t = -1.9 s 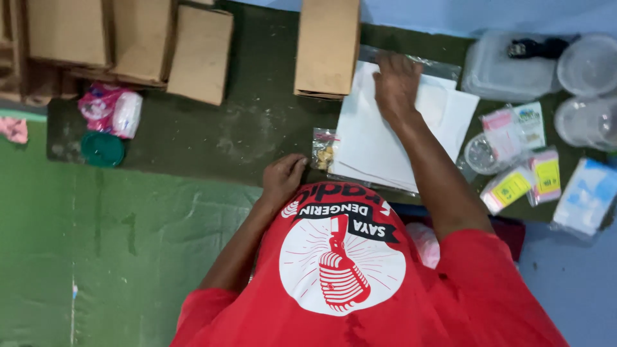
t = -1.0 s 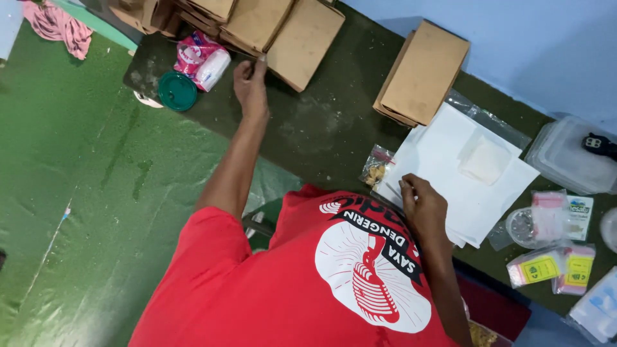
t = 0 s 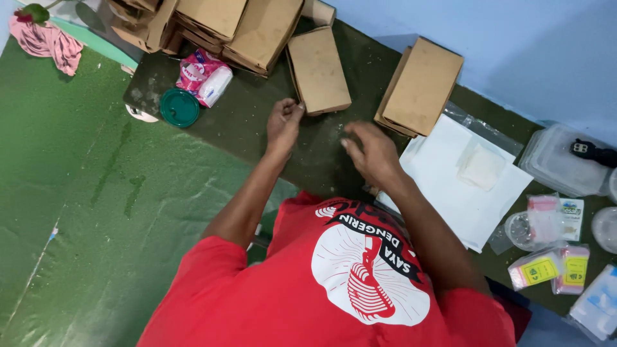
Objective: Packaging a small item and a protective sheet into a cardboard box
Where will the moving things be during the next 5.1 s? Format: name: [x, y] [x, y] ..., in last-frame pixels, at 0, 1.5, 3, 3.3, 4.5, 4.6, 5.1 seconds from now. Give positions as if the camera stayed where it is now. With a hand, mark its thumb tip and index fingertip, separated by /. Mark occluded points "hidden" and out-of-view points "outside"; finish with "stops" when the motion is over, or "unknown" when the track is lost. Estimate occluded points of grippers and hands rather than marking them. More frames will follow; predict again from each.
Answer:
brown cardboard box: [319, 70] [319, 115] [342, 123] [369, 140] [413, 186] [419, 189] [443, 192]
left hand: [302, 104]/[293, 101] [324, 138]/[303, 125] [348, 147]/[315, 119] [368, 163]/[342, 129] [377, 180]/[370, 155] [381, 182]/[374, 157] [395, 182]/[387, 153]
right hand: [346, 139]/[346, 127] [329, 130]/[352, 110] [339, 171]/[363, 122] [365, 193]/[391, 147] [445, 235]/[453, 219] [448, 237]/[461, 225] [464, 233]/[486, 226]

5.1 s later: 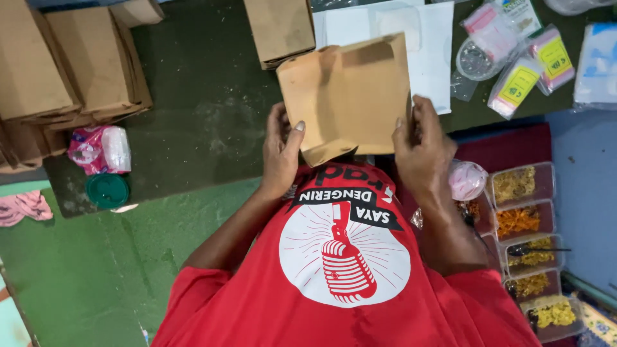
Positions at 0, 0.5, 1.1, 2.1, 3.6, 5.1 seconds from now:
brown cardboard box: [345, 100] [361, 106] [341, 89] [337, 99] [344, 96] [340, 93]
left hand: [305, 122]/[285, 99] [329, 136]/[290, 75] [287, 106]/[286, 88] [314, 123]/[301, 113] [327, 116]/[314, 108] [310, 116]/[308, 111]
right hand: [401, 120]/[412, 99] [369, 95]/[384, 71] [386, 82]/[433, 25] [383, 76]/[386, 64] [384, 69]/[388, 60] [391, 42]/[403, 5]

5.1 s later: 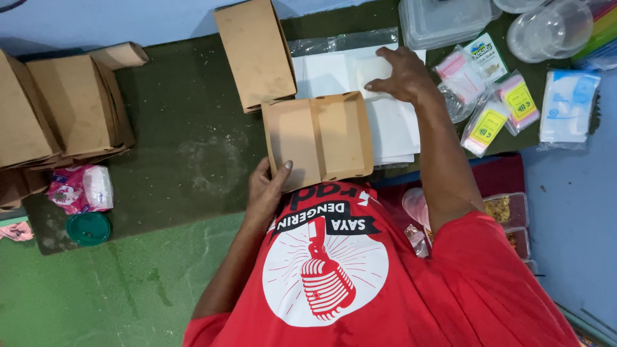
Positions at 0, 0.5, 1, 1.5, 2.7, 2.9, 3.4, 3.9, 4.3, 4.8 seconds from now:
brown cardboard box: [318, 140] [317, 139] [317, 138] [317, 139] [317, 138] [319, 137] [325, 134] [320, 121] stops
white square packet: [373, 73] [377, 79] [394, 85] [345, 118] [334, 114] [334, 114] [335, 116] [330, 104] [326, 102] [323, 107]
left hand: [289, 163]/[288, 155] [288, 163]/[288, 157] [288, 162]/[287, 153] [296, 162]/[290, 155] [300, 164]/[291, 154] [303, 168]/[291, 157] [313, 163]/[298, 155] [302, 146]/[288, 131] [299, 148]/[280, 128] [292, 141]/[273, 120]
right hand: [368, 87]/[379, 51] [369, 96]/[379, 66] [389, 85]/[404, 72] [344, 116]/[355, 112] [330, 132]/[335, 111] [330, 132]/[337, 113] [365, 121]/[370, 117] [360, 109]/[362, 109] [358, 115]/[373, 102] [311, 180]/[318, 176]

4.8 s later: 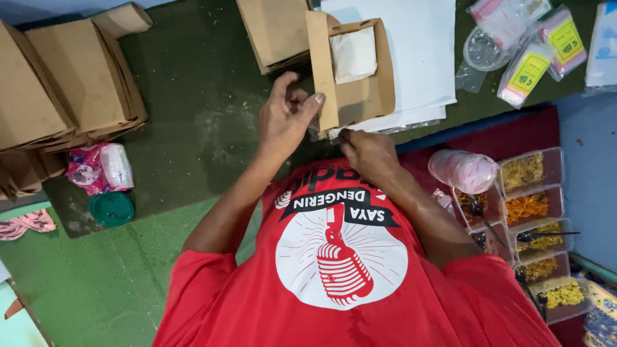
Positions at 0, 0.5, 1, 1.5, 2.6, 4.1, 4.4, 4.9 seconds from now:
small clear bag of yellow pieces: hidden hidden hidden [308, 139] [336, 146] [346, 97] [346, 97] [353, 94]
left hand: [320, 98]/[296, 78] [326, 89]/[307, 67] [329, 85]/[312, 68] [329, 84]/[310, 66] [321, 76]/[310, 64] [324, 75]/[317, 72] [323, 78]/[319, 73] [288, 108]/[282, 94]
right hand: [337, 144]/[344, 140] [313, 137]/[326, 135] [313, 139]/[316, 113] [322, 138]/[322, 123] [357, 150]/[353, 142] [359, 91]/[351, 85] [361, 83]/[358, 69] [363, 78]/[361, 68]

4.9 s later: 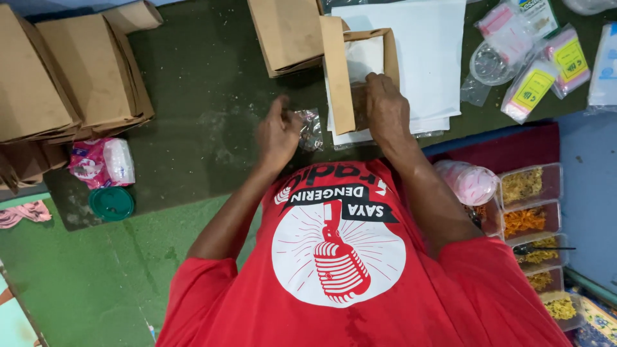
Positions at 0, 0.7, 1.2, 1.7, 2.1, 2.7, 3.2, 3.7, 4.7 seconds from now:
small clear bag of brown pieces: [308, 130] [308, 131] [307, 142] [350, 163] [382, 101] [366, 100] stops
left hand: [294, 114]/[289, 100] [296, 125]/[295, 123] [289, 159]/[292, 153] [332, 164]/[336, 154] [297, 151]/[298, 144] [293, 148]/[293, 143] [297, 149]/[298, 145] [294, 152]/[296, 150] [304, 146]/[305, 141]
right hand: [370, 87]/[368, 78] [366, 97]/[362, 89] [350, 144]/[358, 118] [349, 161]/[343, 154] [397, 88]/[391, 81] [378, 92]/[375, 92] [384, 88]/[386, 79] [380, 101]/[379, 92] [378, 106]/[373, 104]

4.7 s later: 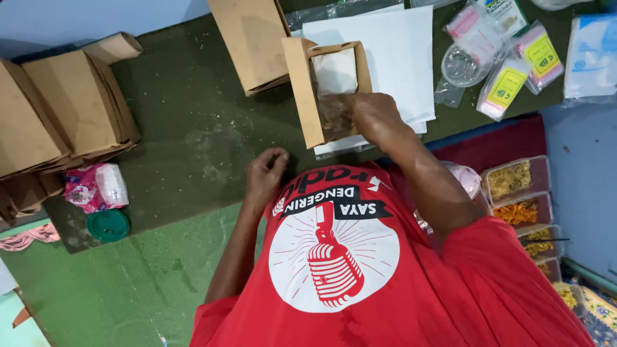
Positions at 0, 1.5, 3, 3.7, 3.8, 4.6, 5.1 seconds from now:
small clear bag of brown pieces: [338, 116] [352, 117] hidden hidden hidden hidden hidden
left hand: [285, 159]/[286, 154] [332, 144]/[300, 108] [338, 140]/[326, 116] [323, 127]/[313, 109] [322, 127]/[312, 109] [321, 127]/[310, 110] [321, 123]/[316, 112]
right hand: [354, 116]/[350, 114] [332, 53]/[314, 51] [356, 42]/[355, 35] [359, 56]/[361, 37] [356, 57]/[364, 33] [354, 44]/[352, 44] [357, 49]/[352, 37]

